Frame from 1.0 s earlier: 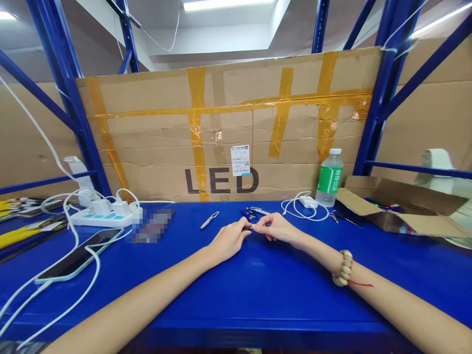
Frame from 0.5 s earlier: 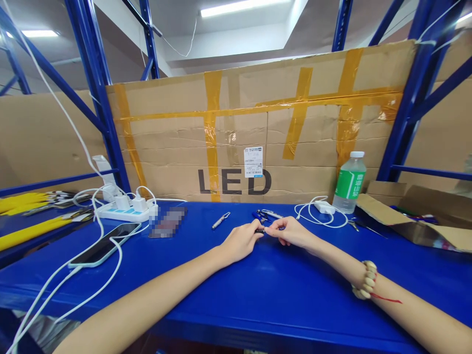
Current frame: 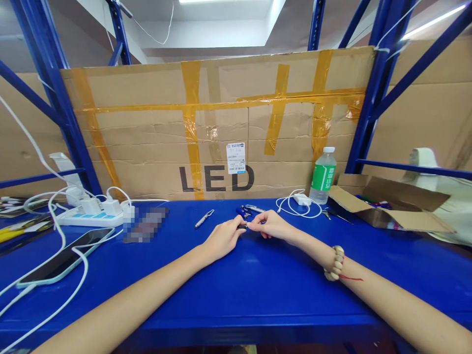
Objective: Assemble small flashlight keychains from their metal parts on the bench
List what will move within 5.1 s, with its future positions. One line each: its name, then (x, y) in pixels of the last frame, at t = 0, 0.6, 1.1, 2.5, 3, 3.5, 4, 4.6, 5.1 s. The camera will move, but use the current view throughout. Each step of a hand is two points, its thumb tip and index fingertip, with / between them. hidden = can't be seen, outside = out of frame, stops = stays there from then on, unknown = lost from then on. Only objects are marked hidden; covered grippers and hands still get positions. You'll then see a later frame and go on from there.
left hand: (243, 229)/(244, 231) (244, 228)/(245, 231) (244, 228)/(250, 222) (245, 229)/(249, 231) stops
right hand: (245, 225)/(253, 232) (243, 224)/(254, 233) (242, 223)/(252, 228) stops

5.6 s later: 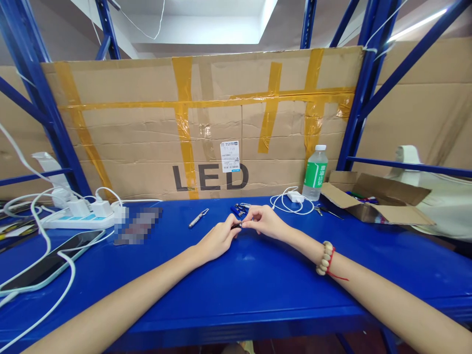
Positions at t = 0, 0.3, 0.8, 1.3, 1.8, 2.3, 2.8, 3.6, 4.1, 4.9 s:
left hand: (239, 228)/(240, 230) (238, 228)/(239, 229) (238, 226)/(238, 228) (238, 224)/(245, 221) (236, 221)/(241, 222) (239, 228)/(242, 233) (238, 229)/(244, 229) (238, 227)/(240, 229) (241, 230)/(240, 230) (238, 225)/(245, 222)
right hand: (239, 225)/(244, 227) (238, 225)/(245, 228) (237, 222)/(247, 228) (236, 222)/(244, 228) (241, 218)/(242, 217) (240, 227)/(242, 227) (239, 226)/(244, 231) (238, 223)/(245, 228) (241, 226)/(252, 231) (239, 223)/(245, 221)

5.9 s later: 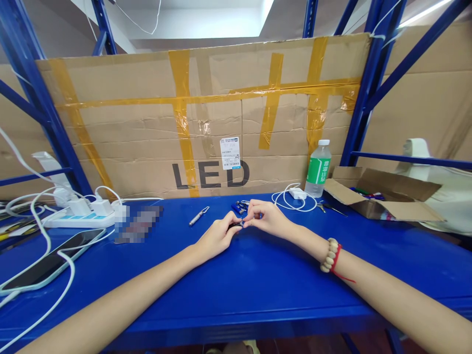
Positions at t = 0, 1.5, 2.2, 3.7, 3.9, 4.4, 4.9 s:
right hand: (243, 224)/(246, 225) (236, 219)/(250, 226) (238, 220)/(250, 229) stops

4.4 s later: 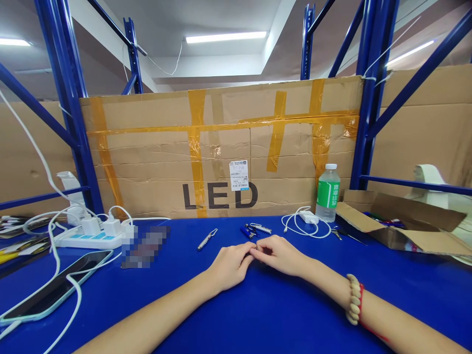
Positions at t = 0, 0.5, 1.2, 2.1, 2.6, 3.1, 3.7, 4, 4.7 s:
left hand: (252, 255)/(260, 254) (252, 255)/(260, 253) (253, 256)/(259, 254) (252, 256)/(260, 255) (251, 251)/(257, 250) (252, 250)/(254, 256) (250, 253)/(253, 256) (250, 251)/(253, 252) (248, 248)/(247, 251)
right hand: (251, 250)/(266, 260) (251, 251)/(267, 260) (251, 251)/(268, 260) (251, 251)/(267, 261) (254, 248)/(262, 258) (252, 248)/(254, 247) (250, 250)/(257, 255) stops

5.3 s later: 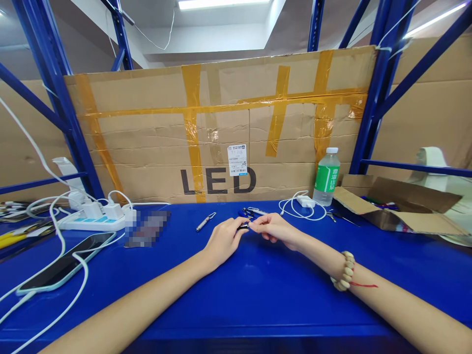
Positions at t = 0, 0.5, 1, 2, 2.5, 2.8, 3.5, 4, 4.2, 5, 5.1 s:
left hand: (244, 229)/(250, 224) (245, 228)/(247, 230) (247, 229)/(249, 228) (245, 225)/(250, 228) (246, 232)/(246, 234) (247, 233)/(246, 235) (250, 233)/(252, 233) (248, 231)/(253, 232) (247, 226)/(252, 229) (250, 235)/(250, 236) (251, 236)/(250, 236)
right hand: (246, 225)/(252, 232) (246, 226)/(252, 232) (247, 226)/(254, 233) (250, 224)/(248, 219) (249, 228)/(253, 231) (247, 230)/(256, 235) (251, 232)/(263, 235) (248, 230)/(256, 231) (248, 225)/(248, 221) (253, 232)/(260, 235) (253, 233)/(261, 236)

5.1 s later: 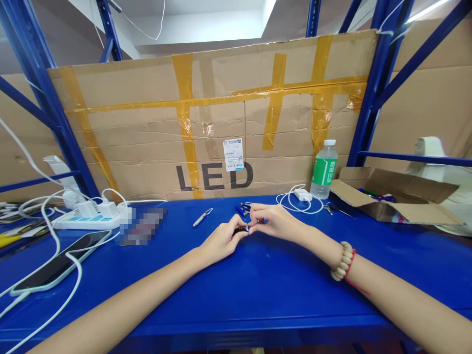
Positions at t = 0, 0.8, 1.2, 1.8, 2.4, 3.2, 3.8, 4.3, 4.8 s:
left hand: (246, 231)/(246, 231) (243, 228)/(242, 231) (247, 228)/(250, 224) (248, 234)/(254, 233) (244, 226)/(251, 223) (245, 228)/(249, 233) (245, 231)/(250, 235) (243, 228)/(249, 229) (243, 229)/(249, 230)
right hand: (248, 228)/(257, 231) (242, 224)/(256, 229) (243, 219)/(256, 227) (250, 233)/(262, 231) (245, 224)/(261, 226) (250, 219)/(248, 222) (250, 227)/(252, 230) (246, 226)/(253, 228) (244, 219)/(254, 233)

